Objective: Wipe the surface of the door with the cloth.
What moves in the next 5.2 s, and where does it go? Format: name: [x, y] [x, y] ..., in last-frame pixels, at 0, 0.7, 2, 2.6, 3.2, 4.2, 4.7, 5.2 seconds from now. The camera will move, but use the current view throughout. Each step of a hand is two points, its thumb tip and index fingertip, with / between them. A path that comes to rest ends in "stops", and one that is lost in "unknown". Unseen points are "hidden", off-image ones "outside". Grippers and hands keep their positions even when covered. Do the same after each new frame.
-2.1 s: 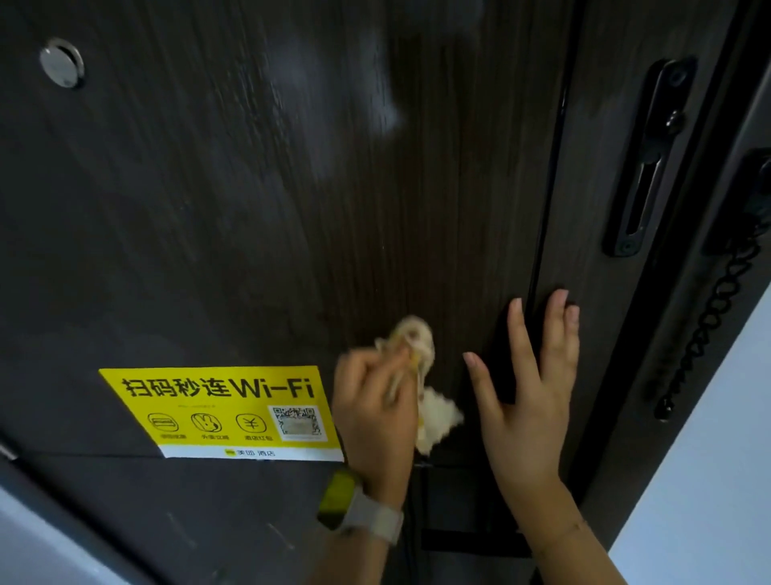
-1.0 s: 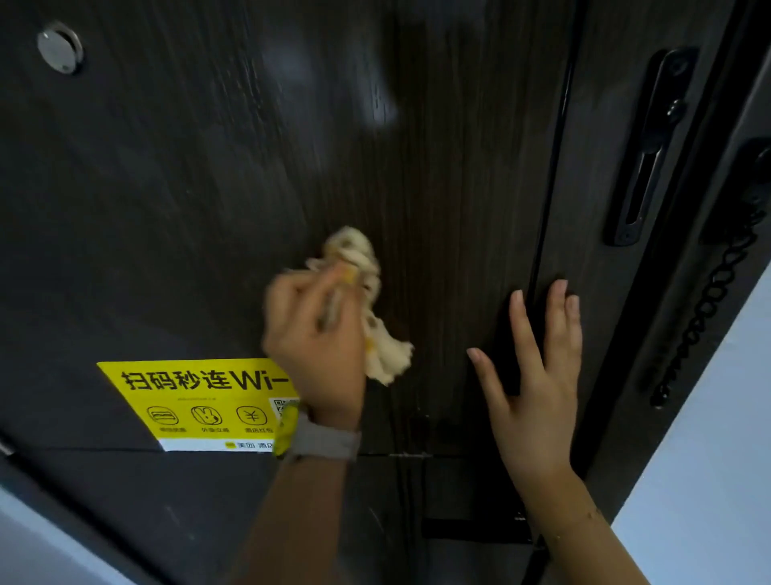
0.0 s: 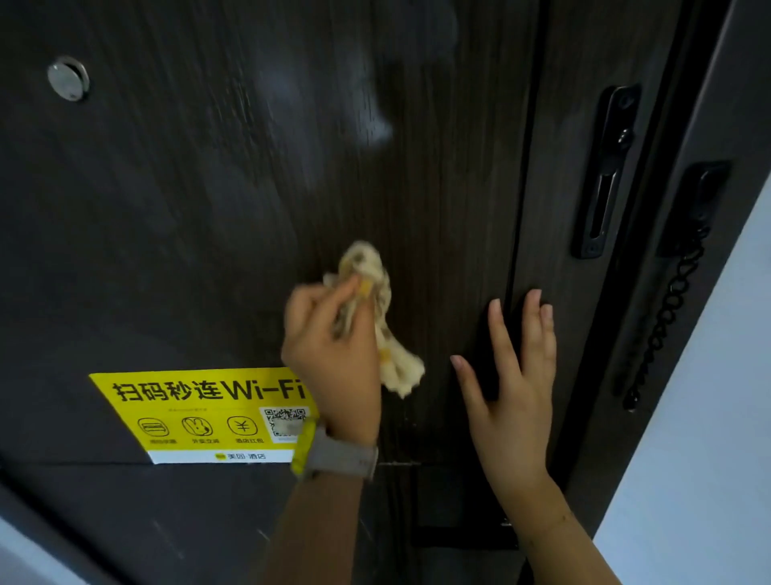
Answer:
cream spotted cleaning cloth: [373, 308] [370, 202] [498, 78] [564, 133] [547, 294] [398, 284] [457, 452] [481, 415]
left hand: [363, 293]/[352, 272] [369, 186]/[360, 170] [484, 70]/[503, 49] [556, 123]/[570, 102] [540, 288]/[555, 273] [384, 270]/[393, 254] [452, 448]/[458, 442] [473, 413]/[480, 402]
right hand: [463, 354]/[503, 299] [506, 306]/[539, 249] [638, 225]/[668, 150] [675, 229]/[725, 149] [653, 285]/[700, 226] [502, 385]/[505, 338] [502, 430]/[506, 385] [500, 433]/[513, 386]

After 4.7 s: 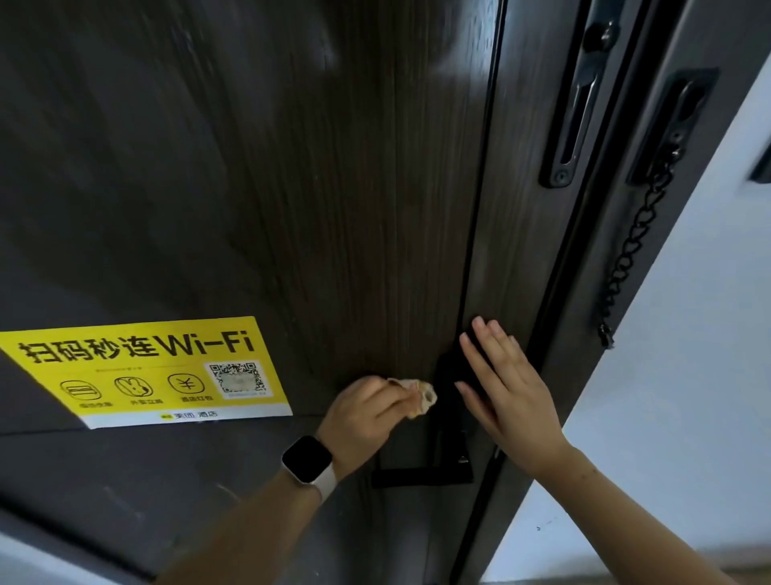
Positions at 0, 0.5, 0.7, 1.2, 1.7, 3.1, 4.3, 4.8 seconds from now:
cream spotted cleaning cloth: [417, 397] [441, 360] [431, 363] [385, 379] [344, 319] [337, 426] [295, 445] [339, 432]
left hand: [411, 394]/[418, 387] [433, 358]/[439, 347] [421, 360]/[427, 350] [373, 344]/[376, 335] [256, 325]/[243, 285] [272, 404]/[226, 363] [265, 404]/[226, 363] [289, 387]/[241, 351]
right hand: [461, 373]/[466, 329] [459, 376]/[473, 329] [458, 375]/[470, 329] [388, 369]/[406, 334] [332, 322]/[354, 288] [344, 429]/[343, 418] [308, 433]/[300, 417] [357, 415]/[349, 400]

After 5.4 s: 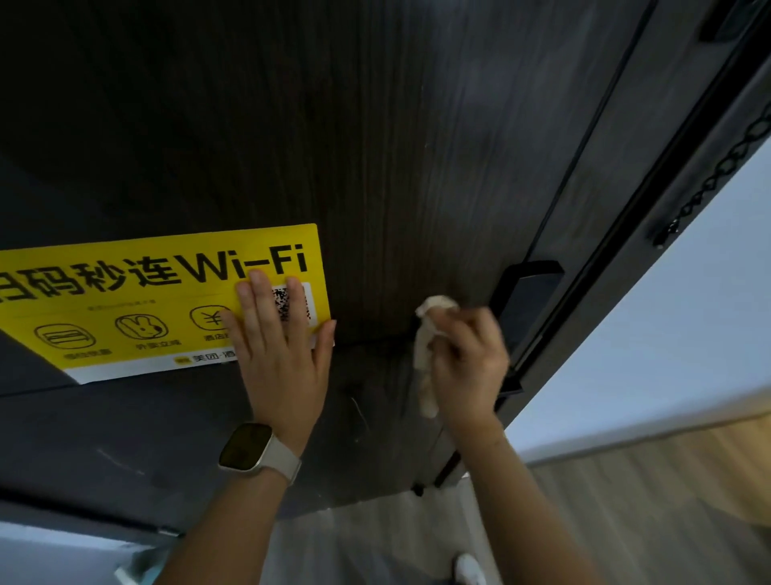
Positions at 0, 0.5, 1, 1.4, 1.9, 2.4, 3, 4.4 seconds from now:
cream spotted cleaning cloth: [428, 344] [463, 325] [399, 353] [322, 439] [180, 481] [138, 475] [169, 473] [113, 469]
left hand: [331, 318]/[285, 278] [331, 319]/[286, 276] [316, 335]/[286, 284] [231, 488]/[234, 468] [84, 522]/[80, 482] [73, 477]/[33, 454] [90, 478]/[38, 469] [92, 480]/[45, 464]
right hand: [449, 328]/[435, 313] [488, 311]/[478, 292] [419, 337]/[406, 321] [338, 433]/[321, 418] [193, 478]/[174, 463] [152, 470]/[136, 456] [174, 473]/[162, 464] [113, 469]/[92, 455]

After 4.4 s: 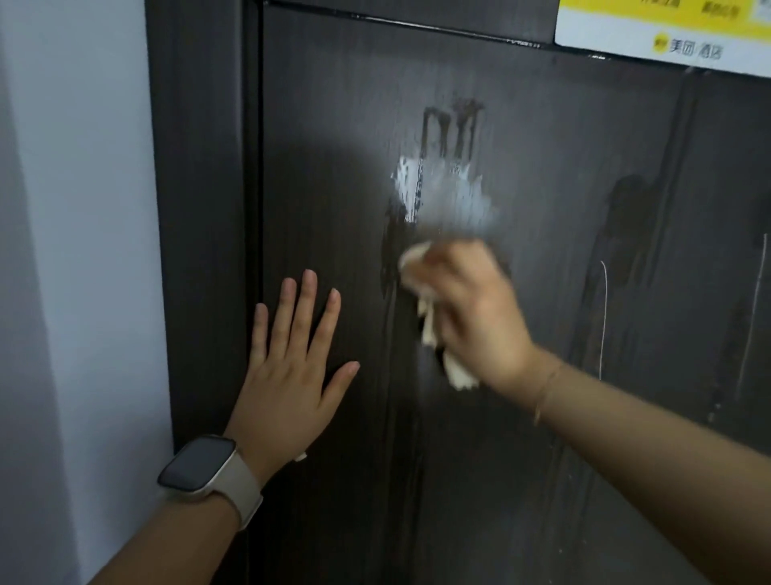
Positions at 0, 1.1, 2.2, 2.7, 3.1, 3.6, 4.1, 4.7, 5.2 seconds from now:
cream spotted cleaning cloth: [426, 302] [377, 228] [349, 117] [303, 73] [294, 281] [316, 437] [348, 420] [383, 484] [411, 450]
left hand: [351, 357]/[328, 286] [235, 234]/[222, 167] [239, 246]/[219, 175] [239, 249]/[219, 172] [235, 283]/[209, 208] [236, 304]/[210, 228] [254, 366]/[222, 303] [265, 455]/[244, 397] [257, 541]/[229, 489]
right hand: [439, 288]/[412, 265] [380, 213]/[369, 204] [341, 90]/[332, 79] [305, 38]/[283, 19] [306, 277]/[276, 259] [295, 466]/[286, 460] [343, 430]/[320, 407] [383, 498]/[361, 479] [413, 449]/[395, 432]

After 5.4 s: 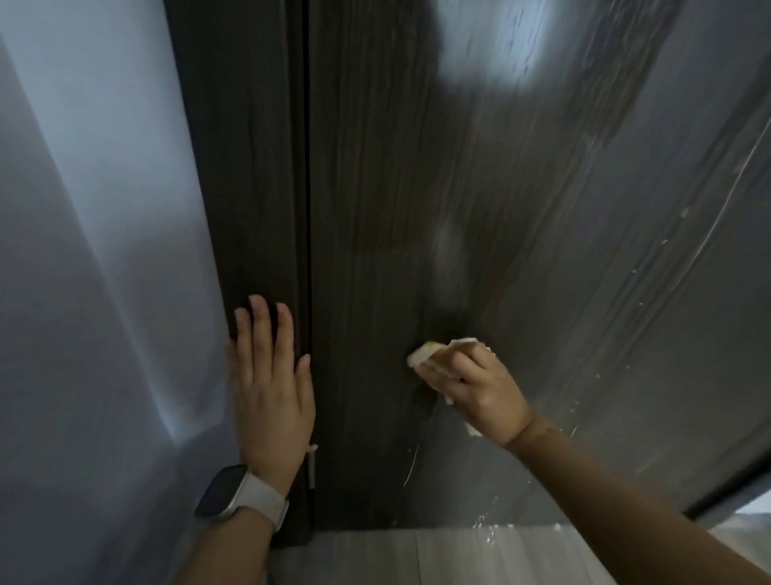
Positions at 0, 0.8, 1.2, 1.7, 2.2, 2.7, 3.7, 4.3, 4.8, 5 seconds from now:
cream spotted cleaning cloth: [437, 362] [445, 291] [386, 355] [343, 329] [330, 369] [413, 351] [417, 468] [405, 470] [409, 466] [402, 509]
left hand: [304, 354]/[275, 302] [302, 355]/[276, 302] [302, 360]/[275, 306] [299, 371]/[275, 307] [291, 377]/[276, 314] [331, 422]/[288, 356] [309, 426]/[290, 373] stops
right hand: [433, 371]/[416, 353] [458, 282]/[440, 258] [380, 350]/[370, 339] [342, 331]/[325, 313] [334, 371]/[312, 348] [422, 347]/[405, 330] [431, 471]/[430, 450] [425, 461]/[421, 455] [427, 461]/[422, 455] [405, 512]/[400, 511]

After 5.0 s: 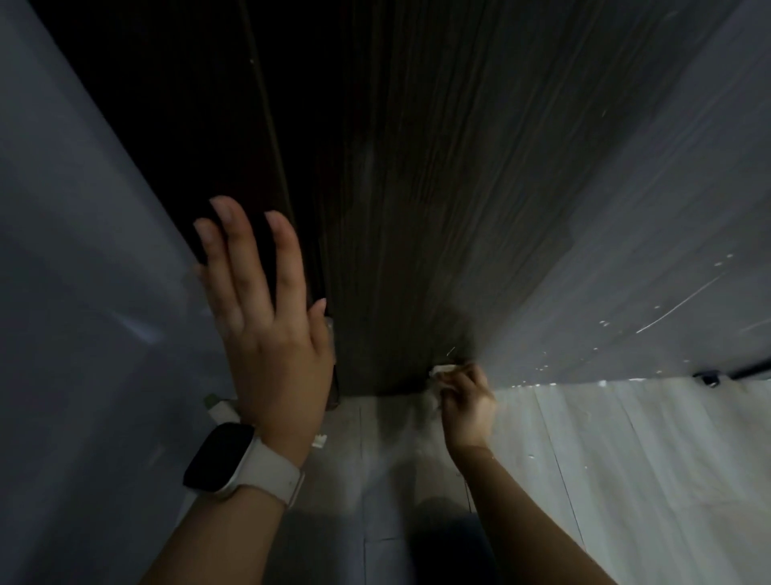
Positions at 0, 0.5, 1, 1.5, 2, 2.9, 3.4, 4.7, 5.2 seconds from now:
cream spotted cleaning cloth: [442, 379] [439, 371] [392, 380] [415, 372] [420, 370] [509, 324] [499, 266] [367, 309] [351, 269]
left hand: [320, 287]/[262, 208] [321, 287]/[263, 206] [323, 289]/[265, 204] [322, 285]/[265, 205] [323, 290]/[262, 211] [319, 285]/[260, 200] [307, 280]/[262, 202] [291, 308]/[244, 208] [304, 313]/[249, 211]
right hand: [446, 383]/[440, 381] [455, 364]/[456, 361] [427, 365]/[423, 363] [446, 358]/[448, 353] [448, 358]/[451, 361] [487, 330]/[500, 303] [500, 269]/[494, 247] [344, 329]/[329, 307] [344, 283]/[322, 255]

